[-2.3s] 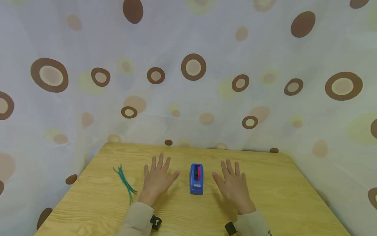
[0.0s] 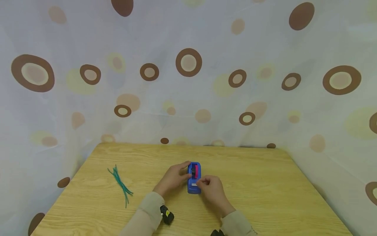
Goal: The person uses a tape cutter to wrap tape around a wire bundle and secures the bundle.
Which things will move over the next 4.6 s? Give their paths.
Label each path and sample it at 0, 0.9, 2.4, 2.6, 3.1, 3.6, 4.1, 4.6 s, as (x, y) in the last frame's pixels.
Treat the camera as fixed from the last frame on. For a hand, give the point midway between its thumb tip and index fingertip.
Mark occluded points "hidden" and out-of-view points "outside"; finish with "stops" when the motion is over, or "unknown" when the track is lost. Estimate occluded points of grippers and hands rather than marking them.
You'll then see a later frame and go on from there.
strip of clear tape: hidden (196, 180) (196, 187) (196, 188) (197, 190) (197, 192) stops
right hand: (202, 180) (201, 178) (200, 187) (200, 188) (201, 192) (201, 195) (200, 198) (201, 199)

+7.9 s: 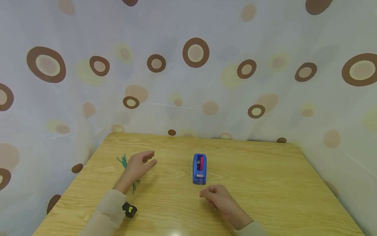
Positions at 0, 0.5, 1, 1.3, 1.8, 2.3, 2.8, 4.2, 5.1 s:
left hand: (162, 155) (152, 155) (141, 159) (139, 161) (137, 164) (137, 166) (136, 167) (138, 167) (136, 170)

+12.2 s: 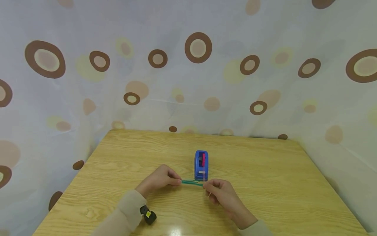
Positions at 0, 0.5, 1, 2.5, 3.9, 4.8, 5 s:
green wire bundle: (181, 182) (188, 183) (193, 184) (200, 184) (203, 182) stops
left hand: (186, 179) (192, 180) (196, 181) (206, 184) (206, 181) stops

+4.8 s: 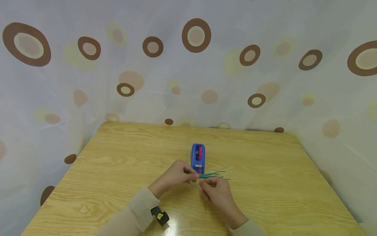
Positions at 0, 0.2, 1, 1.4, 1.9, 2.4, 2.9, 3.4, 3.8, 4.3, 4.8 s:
right hand: (204, 180) (203, 180) (204, 181) (204, 181) (205, 183) (205, 181) (209, 170) (211, 162) (211, 160) (210, 161) (209, 167)

